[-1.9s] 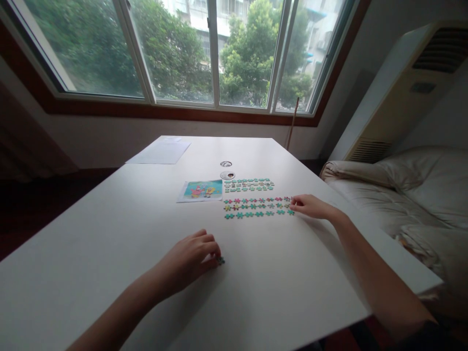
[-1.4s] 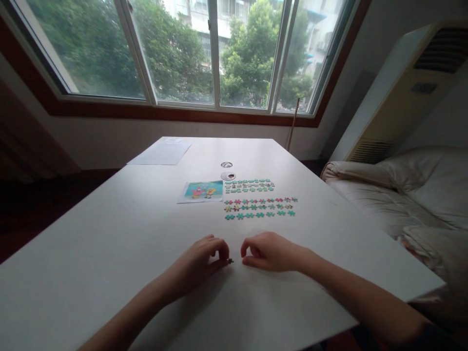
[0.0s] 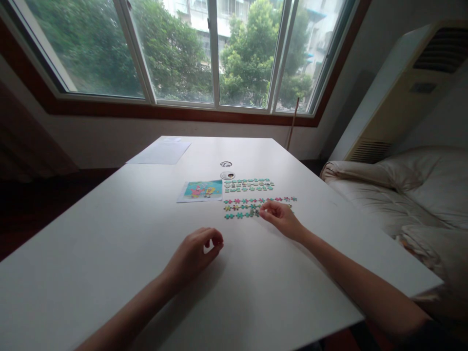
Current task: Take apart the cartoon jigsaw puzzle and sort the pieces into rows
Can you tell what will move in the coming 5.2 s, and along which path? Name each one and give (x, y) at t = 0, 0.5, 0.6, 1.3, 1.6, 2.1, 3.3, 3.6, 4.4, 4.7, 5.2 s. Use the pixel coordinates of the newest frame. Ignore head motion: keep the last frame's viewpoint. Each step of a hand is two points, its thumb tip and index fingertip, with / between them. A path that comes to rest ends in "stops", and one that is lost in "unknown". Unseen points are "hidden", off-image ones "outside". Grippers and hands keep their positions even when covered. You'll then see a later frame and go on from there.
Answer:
cartoon picture sheet: (201, 191) (201, 191) (201, 191) (201, 191) (201, 191) (201, 191) (183, 231) (185, 231) (185, 232) (186, 231) (189, 234)
small patterned puzzle piece: (258, 211) (268, 200) (272, 193) (277, 182) stops
left hand: (217, 245)/(220, 246) (217, 245)/(220, 247) (216, 245)/(220, 247) (214, 243)/(219, 245) (214, 244)/(218, 246) (212, 241)/(216, 244) (173, 283)/(177, 253) (164, 244)/(169, 230) (160, 238)/(164, 221) (159, 237)/(164, 220) (160, 242)/(166, 221)
right hand: (261, 213)/(261, 215) (269, 205)/(272, 207) (276, 194)/(279, 196) (279, 182)/(277, 181) (276, 184)/(276, 184) (275, 179)/(273, 179) (211, 281)/(204, 248) (210, 281)/(204, 249) (213, 281)/(210, 247) (216, 287)/(211, 246) (219, 296)/(214, 249)

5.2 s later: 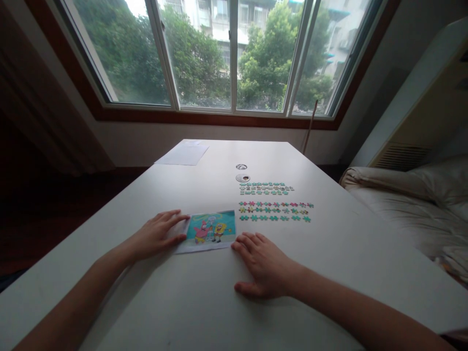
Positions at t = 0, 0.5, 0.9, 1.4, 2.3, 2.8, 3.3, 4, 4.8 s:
teal corner puzzle piece: (248, 193) (248, 193) (248, 193) (248, 192) (246, 213) (254, 239) stops
right hand: (237, 292)/(232, 246) (237, 291)/(233, 248) (241, 274)/(233, 243) (252, 192)/(249, 191) (248, 217)/(247, 215) (261, 244)/(258, 235) (257, 240)/(256, 237) stops

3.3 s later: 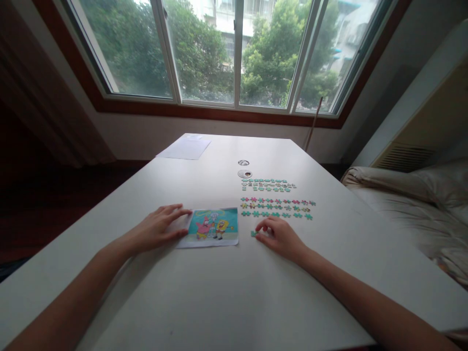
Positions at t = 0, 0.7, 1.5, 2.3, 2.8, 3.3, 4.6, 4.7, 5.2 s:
right hand: (258, 236)/(257, 233) (260, 234)/(259, 231) (261, 235)/(257, 230) (259, 234)/(257, 229) (259, 234)/(257, 229) (259, 234)/(257, 229) (261, 185)/(258, 185) (259, 181)/(257, 181) (251, 180)/(250, 179)

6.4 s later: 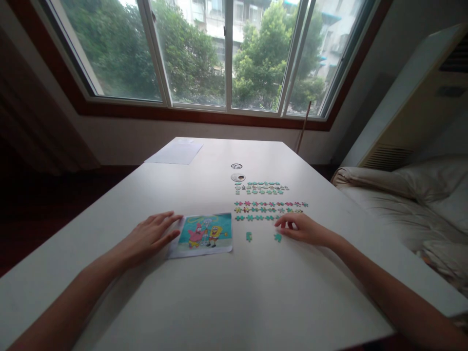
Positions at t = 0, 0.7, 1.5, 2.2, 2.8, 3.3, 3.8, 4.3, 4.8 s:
light green corner puzzle piece: (266, 188) (266, 188) (266, 188) (266, 188) (266, 188) (265, 187) (243, 240) (250, 271) (250, 271)
left hand: (177, 232)/(181, 216) (177, 232)/(181, 217) (175, 236)/(180, 219) (172, 246)/(180, 222) stops
right hand: (281, 232)/(276, 230) (285, 239)/(281, 234) (284, 238)/(281, 233) (284, 238)/(281, 234) (274, 192)/(271, 193) (266, 189)/(264, 188) (247, 241)/(243, 237) (250, 256)/(249, 250) (250, 187)/(248, 186)

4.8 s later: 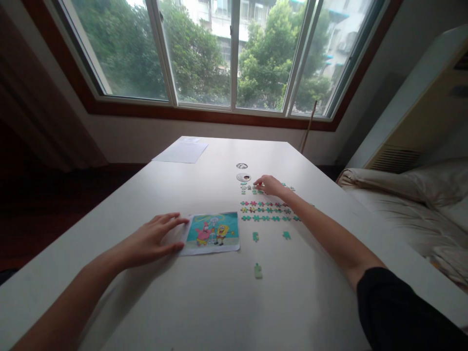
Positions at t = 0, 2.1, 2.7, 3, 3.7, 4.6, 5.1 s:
light green corner puzzle piece: (254, 188) (298, 266) (301, 269) stops
left hand: (180, 244)/(187, 221) (251, 294)/(257, 287) (252, 300)/(265, 285) (250, 271)/(256, 264) (256, 258)/(261, 245) stops
right hand: (257, 187)/(255, 186) (306, 276)/(299, 261) (306, 281)/(304, 266) (304, 251)/(298, 246) (293, 239)/(289, 233) (294, 238)/(291, 232) (283, 194)/(279, 193)

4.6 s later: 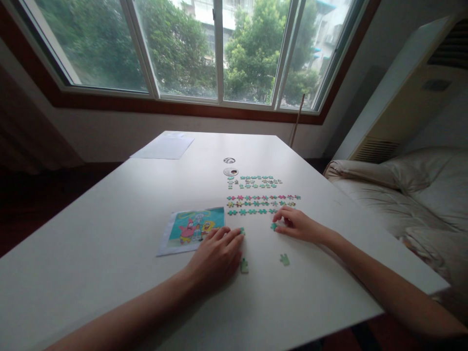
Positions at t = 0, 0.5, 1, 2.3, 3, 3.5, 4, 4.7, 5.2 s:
teal edge puzzle piece: (261, 186) (261, 186) (263, 185) (252, 228) (259, 233) (248, 234) stops
right hand: (278, 230)/(275, 224) (269, 188)/(266, 187) (266, 189)/(262, 186) (254, 228)/(255, 225) (260, 241)/(260, 232) (250, 233)/(250, 232) (252, 232)/(251, 230) (277, 235)/(275, 226) (277, 234)/(275, 226)

